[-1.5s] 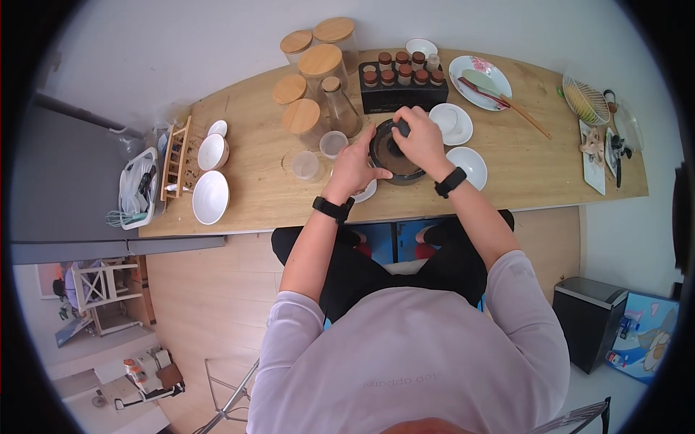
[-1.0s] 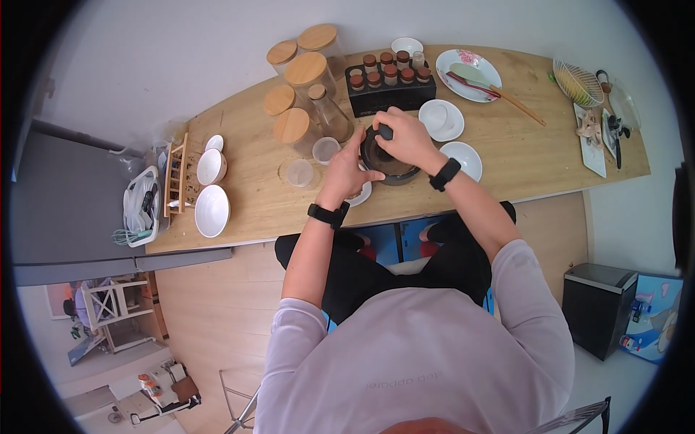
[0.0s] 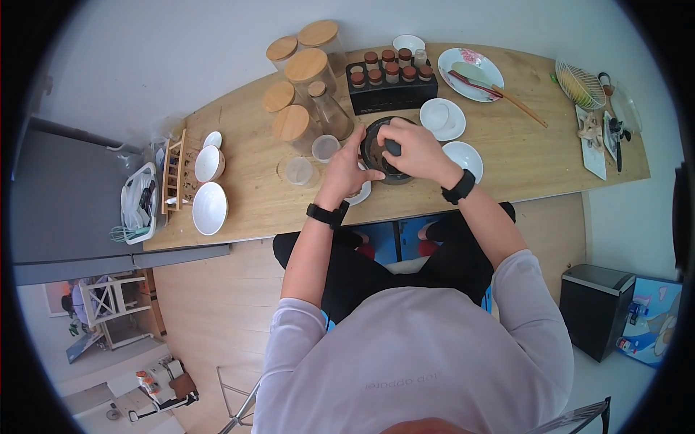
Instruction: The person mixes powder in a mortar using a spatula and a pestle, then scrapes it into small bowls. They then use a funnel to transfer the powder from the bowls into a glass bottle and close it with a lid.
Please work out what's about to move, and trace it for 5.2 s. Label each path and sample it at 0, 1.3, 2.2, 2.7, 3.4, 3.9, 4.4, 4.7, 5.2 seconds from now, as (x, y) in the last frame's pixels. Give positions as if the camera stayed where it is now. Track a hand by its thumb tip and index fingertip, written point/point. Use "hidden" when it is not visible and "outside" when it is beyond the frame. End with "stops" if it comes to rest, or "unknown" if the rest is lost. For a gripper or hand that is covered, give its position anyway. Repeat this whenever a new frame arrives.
black pestle: (392, 149) (390, 133) (391, 131) (403, 131) (389, 145) (382, 136) (385, 125) (393, 125) (398, 141)
right hand: (386, 152)/(386, 142) (383, 131)/(387, 122) (386, 129)/(389, 119) (399, 127)/(400, 118) (383, 148)/(382, 138) (376, 134)/(375, 125) (378, 124)/(378, 114) (386, 120)/(388, 110) (391, 141)/(392, 132)

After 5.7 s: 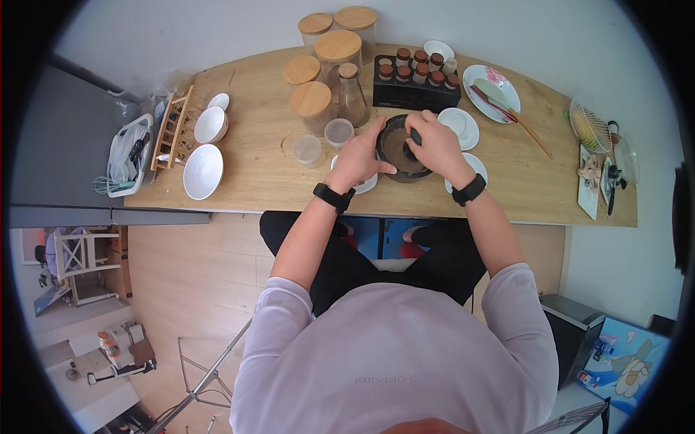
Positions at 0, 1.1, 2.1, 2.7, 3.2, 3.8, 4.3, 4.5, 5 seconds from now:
black pestle: (414, 141) (407, 127) (413, 143) (416, 138) (407, 136) (412, 125) (400, 142) (414, 139) (416, 129)
right hand: (411, 139)/(413, 130) (403, 128)/(407, 117) (412, 145)/(413, 134) (412, 137)/(416, 127) (404, 138)/(406, 126) (406, 123)/(412, 113) (395, 145)/(399, 134) (410, 140)/(412, 129) (412, 130)/(417, 119)

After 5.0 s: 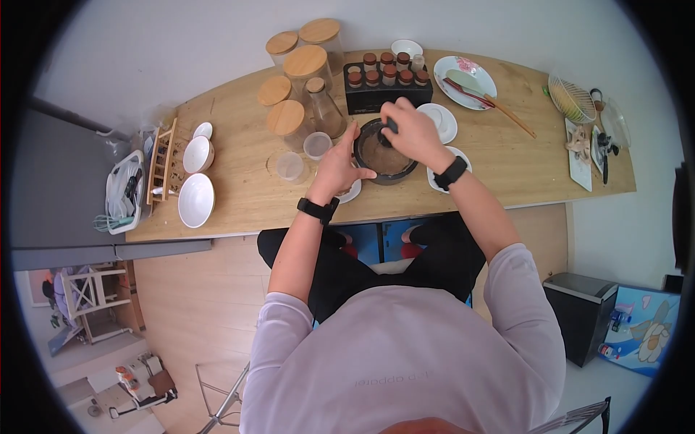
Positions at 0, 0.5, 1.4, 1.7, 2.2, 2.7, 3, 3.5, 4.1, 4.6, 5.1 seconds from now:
black pestle: (389, 131) (380, 149) (481, 95) (479, 100) stops
green spatula with wooden handle: (493, 101) (493, 101) (493, 101) (493, 101) (493, 101) (493, 101) (494, 101) (520, 118) (434, 159) (424, 172) (428, 146)
left hand: (372, 177)/(353, 123) (373, 177)/(356, 122) (371, 176)/(356, 119) (372, 178)/(355, 120) (373, 178)/(356, 122) (375, 189)/(368, 151) (381, 206)/(371, 168) (381, 206)/(369, 168) (382, 205)/(370, 170) stops
right hand: (385, 132)/(388, 121) (379, 154)/(378, 145) (485, 92)/(493, 93) (481, 98)/(488, 100) (472, 100)/(479, 101) (509, 120)/(506, 124) (511, 104)/(503, 104) (549, 131)/(545, 130) (427, 156)/(423, 154) (415, 163)/(416, 158) (412, 138)/(420, 146)

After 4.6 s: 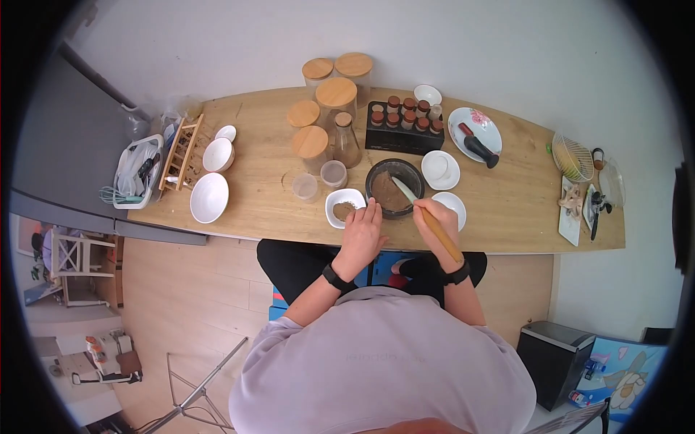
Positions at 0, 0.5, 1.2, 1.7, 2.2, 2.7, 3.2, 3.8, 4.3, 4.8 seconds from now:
green spatula with wooden handle: (425, 215) (432, 193) (425, 160) (447, 180) (445, 181) (427, 186) (432, 187) (436, 193) (439, 192) (447, 186)
right hand: (418, 206)/(420, 202) (420, 184)/(425, 192) (409, 154)/(421, 168) (436, 170)/(439, 180) (432, 177)/(433, 176) (419, 189)/(417, 183) (422, 195)/(416, 189) (425, 202)/(420, 198) (428, 202)/(424, 198) (436, 195)/(431, 191)

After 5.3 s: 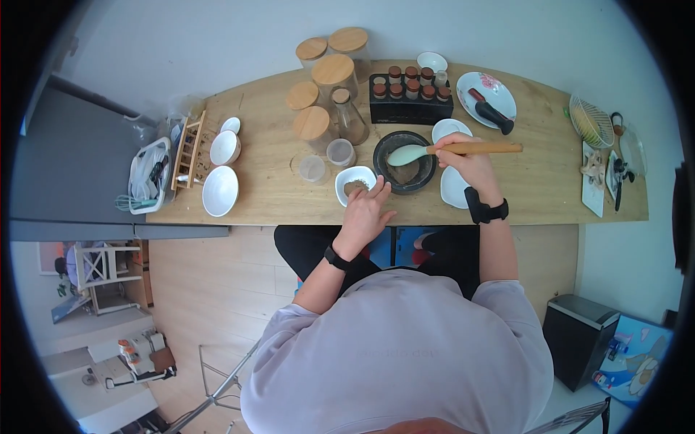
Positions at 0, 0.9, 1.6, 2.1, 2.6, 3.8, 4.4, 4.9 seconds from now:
green spatula with wooden handle: (448, 149) (439, 166) (437, 156) (424, 130) (439, 135) (448, 142) (433, 154) (437, 138)
right hand: (439, 153)/(436, 149) (431, 161)/(433, 163) (420, 144)/(435, 155) (402, 125)/(427, 135) (418, 134)/(425, 142) (436, 130)/(437, 140) (409, 153)/(414, 156) (416, 133)/(425, 147)

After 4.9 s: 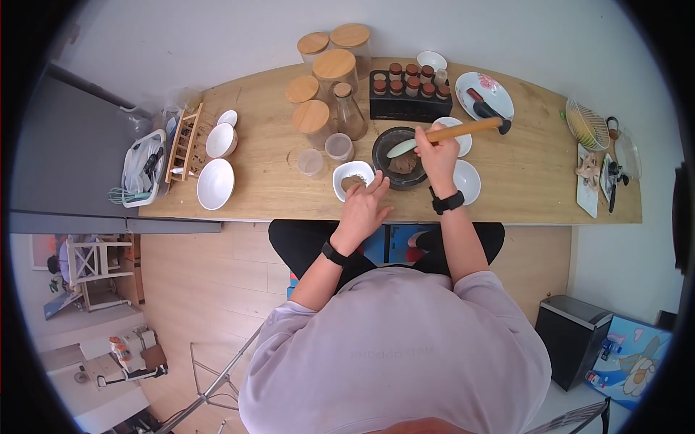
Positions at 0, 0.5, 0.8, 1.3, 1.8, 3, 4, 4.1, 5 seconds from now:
green spatula with wooden handle: (438, 135) (448, 146) (446, 150) (443, 151) (429, 169) (438, 177) (441, 145) (444, 142) (438, 132)
right hand: (417, 129)/(425, 143) (430, 133)/(434, 149) (427, 134)/(433, 149) (420, 135)/(427, 150) (408, 156)/(417, 163) (416, 175)/(417, 173) (419, 141)/(420, 141) (423, 146)/(423, 141) (420, 132)/(431, 140)

